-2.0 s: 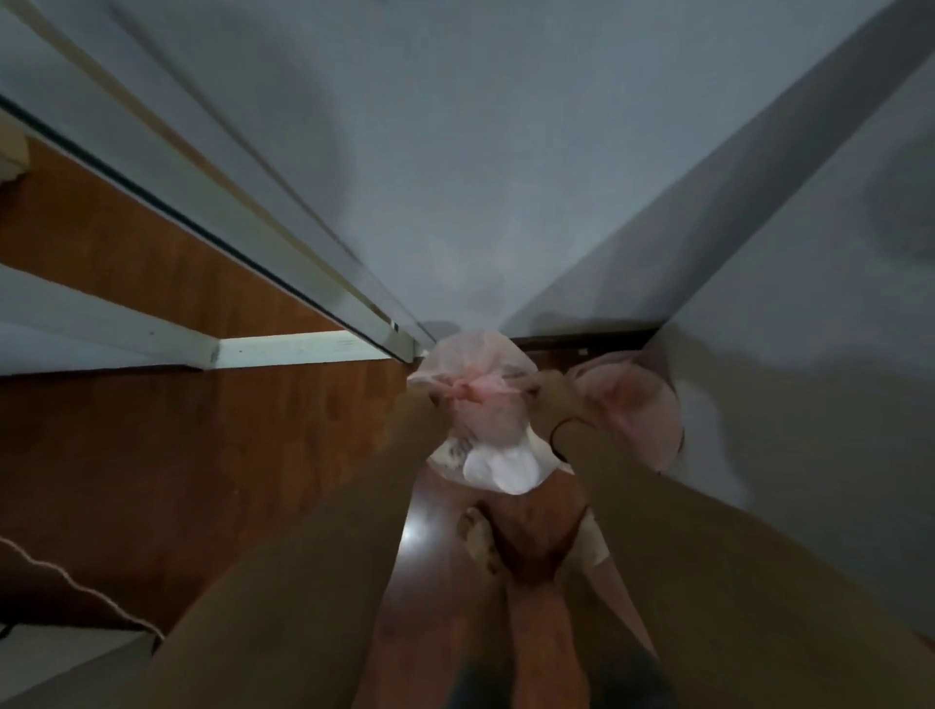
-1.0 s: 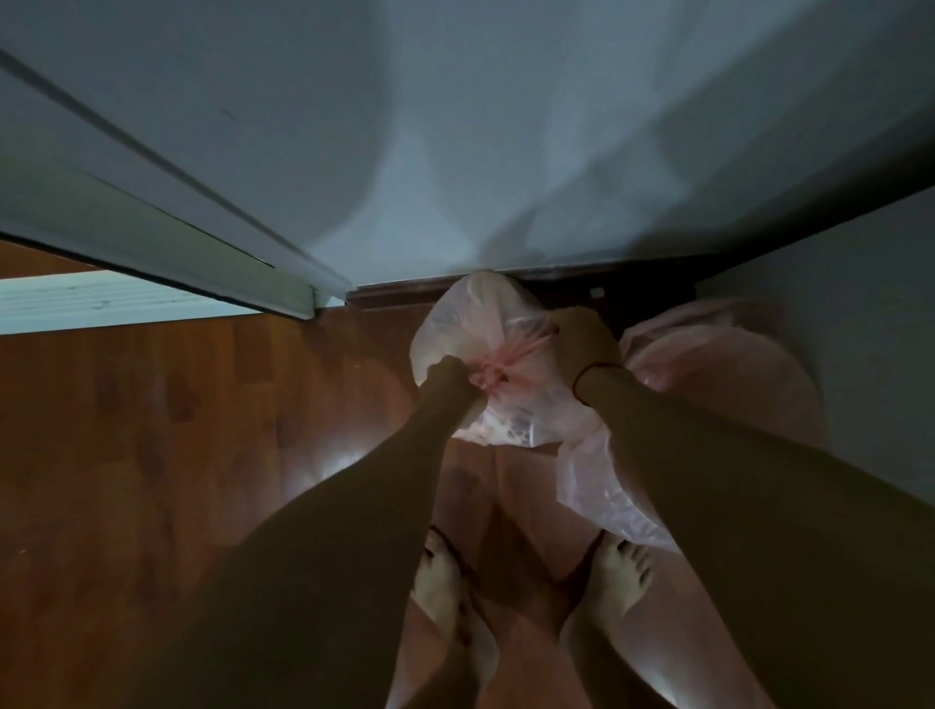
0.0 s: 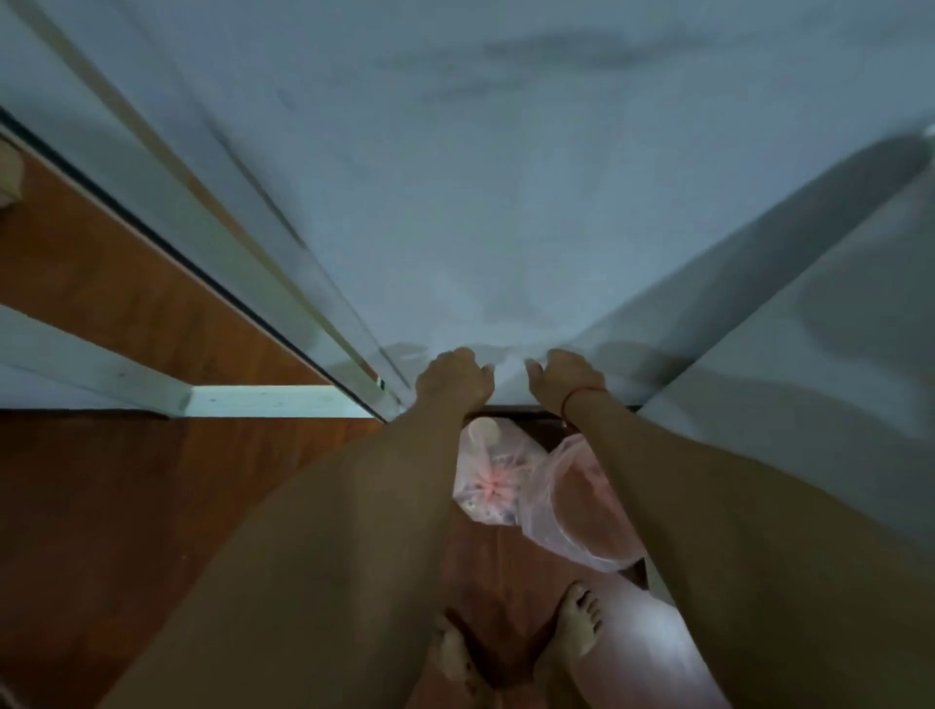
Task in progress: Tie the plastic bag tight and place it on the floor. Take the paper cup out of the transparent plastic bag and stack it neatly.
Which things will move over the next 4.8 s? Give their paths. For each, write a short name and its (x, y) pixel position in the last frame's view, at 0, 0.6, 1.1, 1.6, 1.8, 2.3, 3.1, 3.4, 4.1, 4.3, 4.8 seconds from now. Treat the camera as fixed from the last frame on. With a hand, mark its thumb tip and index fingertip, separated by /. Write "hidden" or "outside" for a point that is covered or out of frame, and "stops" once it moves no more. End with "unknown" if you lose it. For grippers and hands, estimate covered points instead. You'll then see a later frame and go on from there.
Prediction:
left hand: (489, 363)/(466, 355) (845, 410)/(664, 306) unknown
right hand: (530, 358)/(550, 361) outside unknown

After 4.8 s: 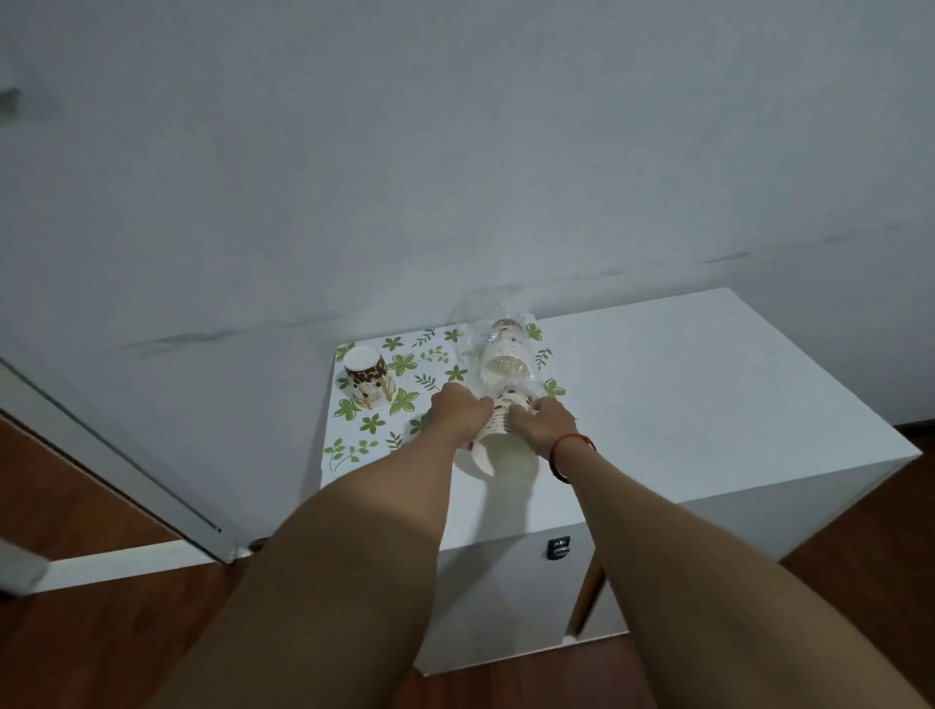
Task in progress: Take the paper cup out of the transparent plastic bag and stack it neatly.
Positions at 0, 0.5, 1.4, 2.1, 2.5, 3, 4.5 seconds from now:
stack of patterned paper cups: (505, 427) (488, 443) (344, 309) (362, 341) (372, 347) stops
left hand: (487, 407)/(482, 419) (468, 383)/(473, 420) (315, 259)/(344, 279) (342, 318)/(365, 321) (350, 326)/(367, 326) (366, 301)/(356, 303) (504, 348)/(505, 332)
right hand: (509, 404)/(518, 424) (488, 446)/(494, 436) (327, 327)/(355, 276) (352, 351)/(372, 321) (363, 357)/(383, 330) (428, 368)/(442, 347) (513, 394)/(526, 380)

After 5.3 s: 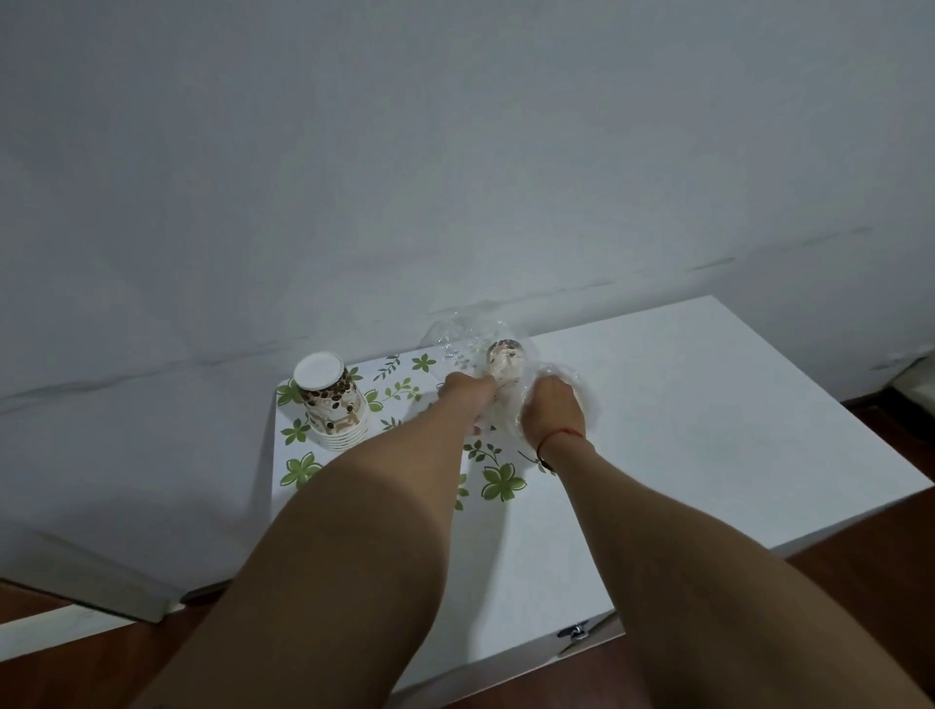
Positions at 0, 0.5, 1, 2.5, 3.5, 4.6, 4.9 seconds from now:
transparent plastic bag: (504, 371) (486, 369) (544, 384) (514, 392) (509, 384) stops
stack of patterned paper cups: (508, 368) (508, 404) (552, 413) (542, 480) (490, 509) (277, 309) (307, 344)
left hand: (492, 385)/(474, 392) (478, 391)/(477, 397) (486, 387)/(498, 414) (491, 418)/(474, 444) (457, 485)/(468, 483) (224, 251)/(254, 272) (270, 293)/(289, 307)
right hand: (543, 398)/(536, 393) (544, 412)/(531, 402) (566, 425)/(559, 415) (557, 470)/(549, 454) (487, 521)/(508, 474) (260, 341)/(288, 288) (288, 372)/(319, 321)

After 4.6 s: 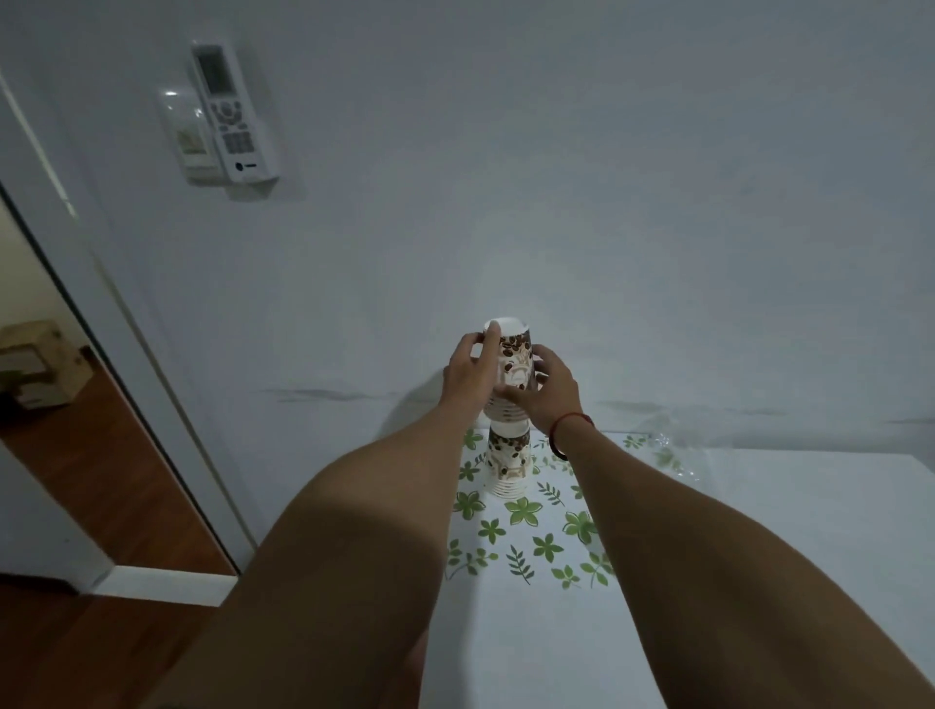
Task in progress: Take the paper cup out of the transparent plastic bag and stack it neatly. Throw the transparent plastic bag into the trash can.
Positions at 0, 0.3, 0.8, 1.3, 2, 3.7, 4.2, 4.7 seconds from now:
transparent plastic bag: (665, 456) (665, 456) (665, 456) (665, 456) (707, 588) (349, 427) (356, 524) (407, 669)
stack of patterned paper cups: (508, 368) (513, 399) (513, 429) (503, 425) (503, 425) (503, 425) (503, 425) hidden
left hand: (495, 323)/(499, 340) (505, 356)/(505, 370) (498, 391)/(502, 404) (571, 383)/(550, 364) (667, 558)/(621, 498) (302, 413)/(305, 412) (324, 513)/(330, 521) (383, 656)/(386, 659)
right hand: (495, 388)/(518, 355) (498, 416)/(524, 385) (513, 446)/(527, 428) (637, 474)/(681, 456) (818, 620)/(807, 559) (366, 413)/(394, 399) (362, 508)/(376, 524) (418, 649)/(427, 656)

